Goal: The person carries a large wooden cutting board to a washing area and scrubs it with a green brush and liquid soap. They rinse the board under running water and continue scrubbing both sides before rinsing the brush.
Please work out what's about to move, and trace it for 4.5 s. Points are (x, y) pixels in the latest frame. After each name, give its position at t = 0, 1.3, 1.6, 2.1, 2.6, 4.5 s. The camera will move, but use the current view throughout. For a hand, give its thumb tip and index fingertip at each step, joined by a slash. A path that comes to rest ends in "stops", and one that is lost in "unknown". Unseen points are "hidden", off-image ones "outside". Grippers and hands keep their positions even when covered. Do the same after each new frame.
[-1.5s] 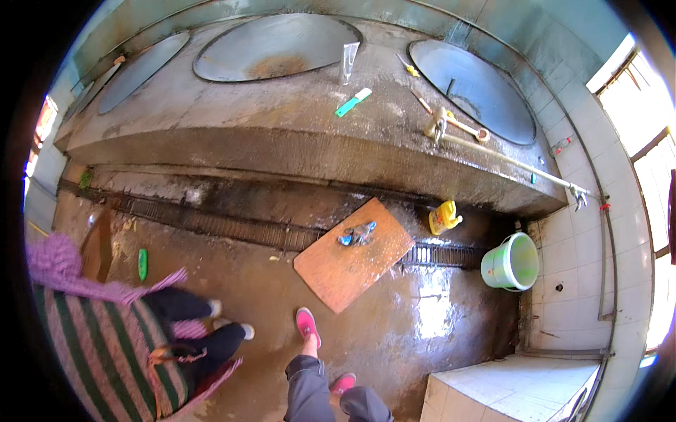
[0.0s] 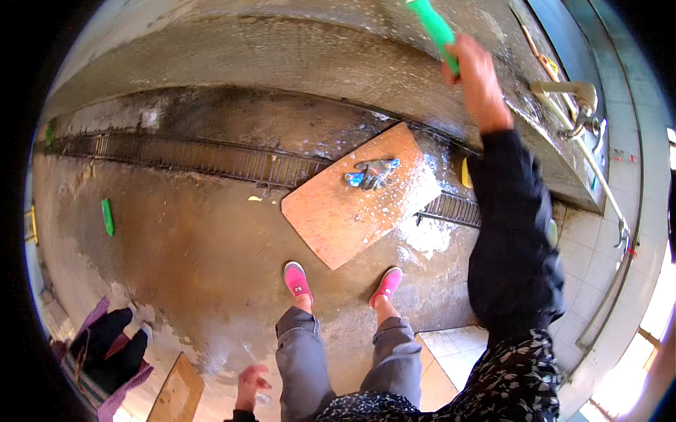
large wooden cutting board: (359, 197) (367, 193) (379, 194) (406, 192) (406, 192) (393, 190)
green scrub brush: (435, 30) (434, 169) (448, 193) (439, 222) (437, 220) hidden
blue and grey work glove: (372, 174) (372, 174) (372, 174) (425, 184) (410, 189) (425, 236)
left hand: (257, 369)/(266, 371) (302, 228)/(294, 225) (318, 207)/(306, 203) (409, 199)/(420, 179) (394, 194)/(400, 190) (338, 199)/(324, 193)
right hand: (447, 54)/(446, 53) (435, 188)/(438, 186) (447, 212)/(450, 211) (432, 238)/(442, 231) (429, 235)/(441, 224) unknown

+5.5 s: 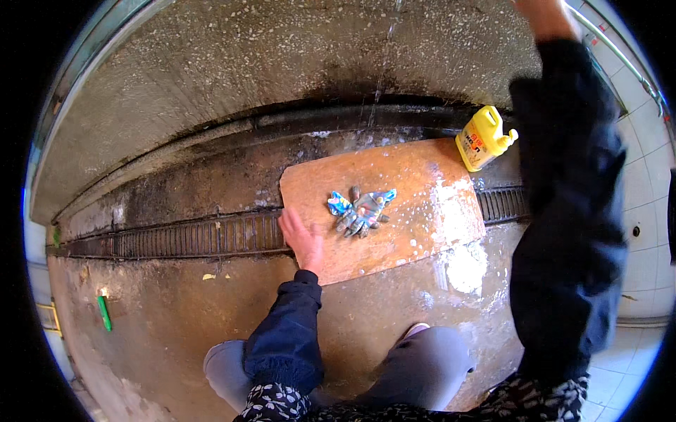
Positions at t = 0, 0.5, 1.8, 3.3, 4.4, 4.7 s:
green scrub brush: hidden (427, 208) (436, 182) (455, 192) (354, 178) (392, 157)
blue and grey work glove: (361, 210) (381, 182) (380, 109) (383, 168) (340, 153) (287, 154)
left hand: (315, 224)/(292, 207) (344, 215)/(349, 211) (339, 110)/(343, 100) (326, 215)/(321, 191) (293, 191)/(294, 185) (254, 178)/(260, 170)

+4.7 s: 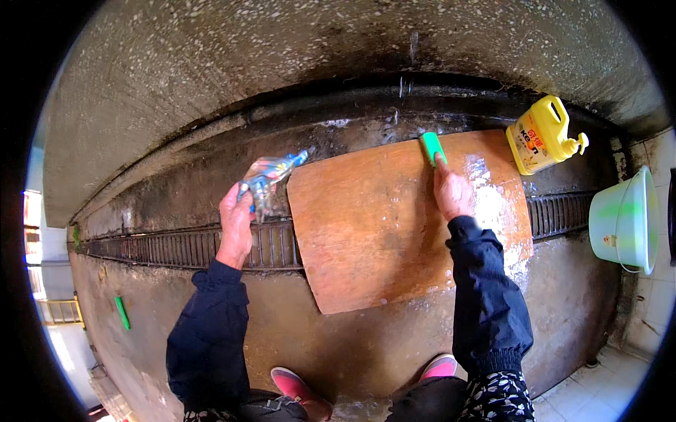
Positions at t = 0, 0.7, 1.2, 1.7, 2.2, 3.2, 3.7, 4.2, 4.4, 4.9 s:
green scrub brush: (436, 158) (297, 224) (375, 242) (403, 202) (470, 159) (475, 197) (489, 240) (452, 226) (466, 225) (456, 214)
blue and grey work glove: (269, 181) (270, 198) (296, 209) (309, 219) (292, 183) (301, 195) (351, 190) (353, 191) (348, 187) (418, 195)
left hand: (254, 188)/(262, 176) (261, 199)/(266, 190) (290, 215)/(296, 207) (313, 228)/(317, 222) (285, 198)/(288, 189) (291, 195)/(300, 190) (336, 207)/(340, 195) (344, 212)/(340, 179) (342, 207)/(343, 185) (414, 192)/(407, 182)
right hand: (430, 175)/(430, 176) (308, 228)/(311, 227) (390, 257)/(377, 242) (420, 218)/(417, 208) (465, 166)/(469, 155) (471, 213)/(476, 195) (480, 260)/(483, 244) (453, 248)/(448, 227) (466, 243)/(464, 227) (451, 236)/(453, 215)

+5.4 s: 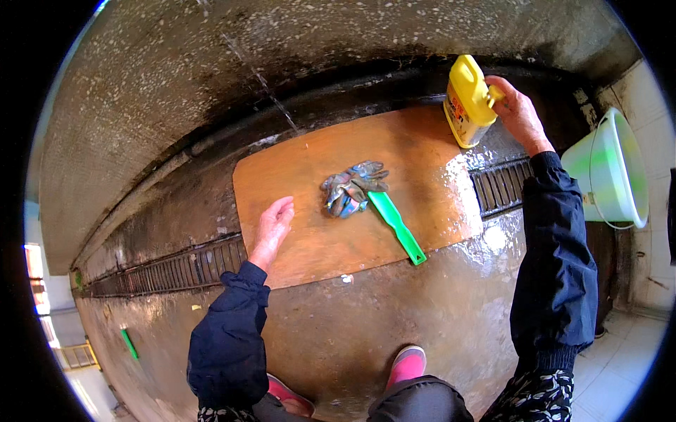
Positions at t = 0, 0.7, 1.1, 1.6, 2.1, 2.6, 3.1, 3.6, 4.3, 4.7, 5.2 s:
yellow pump bottle of dish soap: (470, 102) (378, 213) (274, 251) (274, 232) (276, 243) (282, 234) (282, 233) (283, 234) (277, 222) stops
left hand: (291, 210)/(290, 198) (293, 224)/(287, 173) (247, 269)/(250, 238) (273, 256)/(250, 233) (278, 257)/(259, 235) (285, 245)/(268, 224) (283, 242)/(266, 221) (281, 243)/(265, 222) (275, 235)/(259, 212) stops
right hand: (493, 108)/(489, 80) (435, 185)/(422, 164) (290, 194)/(281, 177) (293, 245)/(310, 197) (284, 217)/(302, 171) (285, 208)/(305, 161) (281, 208)/(297, 158) (288, 203)/(309, 155) (285, 194)/(313, 155) (283, 198)/(315, 158) (288, 202)/(319, 158)

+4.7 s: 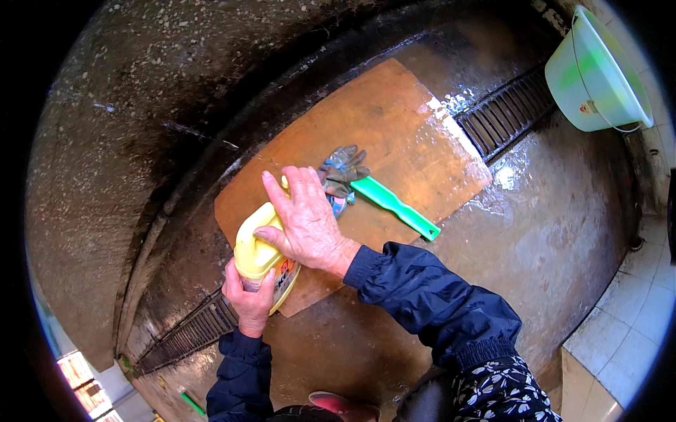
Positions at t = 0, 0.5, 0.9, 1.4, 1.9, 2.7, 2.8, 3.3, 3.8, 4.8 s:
green scrub brush: (394, 207) (394, 207) (394, 207) (394, 207) (394, 207) (394, 207) (394, 207) (394, 207) (394, 207) (371, 193)
blue and grey work glove: (342, 176) (342, 176) (339, 171) (306, 172) (284, 168) (248, 140) (253, 147) hidden hidden hidden
yellow pump bottle of dish soap: (266, 255) (268, 254) (246, 269) (239, 289) (242, 293) (133, 352) (81, 355) hidden hidden hidden
left hand: (271, 270)/(245, 253) (272, 269)/(249, 251) (242, 284)/(222, 272) (233, 307)/(214, 294) (236, 311)/(217, 297) (139, 389)/(118, 368) unknown
right hand: (256, 232)/(273, 175) (265, 233)/(278, 173) (318, 232)/(301, 207) (307, 161)/(307, 155) (277, 164)/(281, 146) (225, 115)/(233, 121) (222, 146)/(224, 149) unknown

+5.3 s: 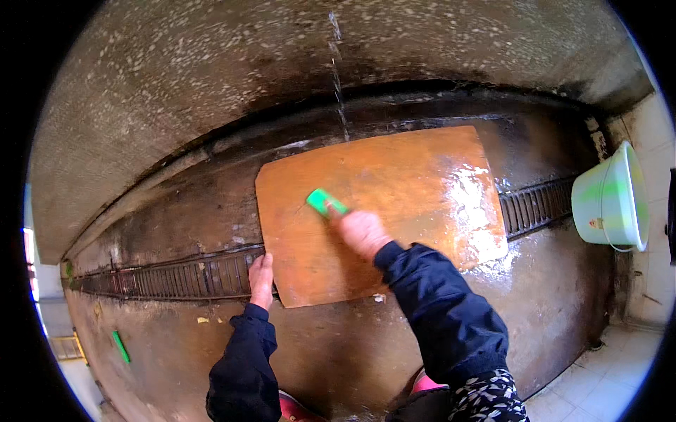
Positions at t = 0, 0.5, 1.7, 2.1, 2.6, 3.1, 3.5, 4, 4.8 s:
large wooden cutting board: (380, 216) (378, 218) (382, 225) (360, 216) (324, 234) (313, 244) (316, 245) (314, 243) (306, 240)
green scrub brush: (333, 209) (302, 198) (294, 174) (324, 195) (340, 229) (402, 171) (350, 156) (396, 191) (405, 254)
left hand: (268, 254)/(273, 255) (274, 261)/(274, 265) (281, 266)/(286, 254) (236, 238)/(250, 234) (195, 263)/(210, 254) (184, 284)/(195, 272) (180, 290)/(190, 280) (176, 279)/(191, 272) (168, 267)/(186, 260)
right hand: (343, 222)/(343, 218) (308, 205)/(316, 210) (304, 191)/(303, 179) (331, 216)/(327, 191) (346, 250)/(340, 220) (400, 188)/(400, 188) (358, 174)/(360, 173) (398, 212)/(397, 199) (415, 267)/(421, 246)

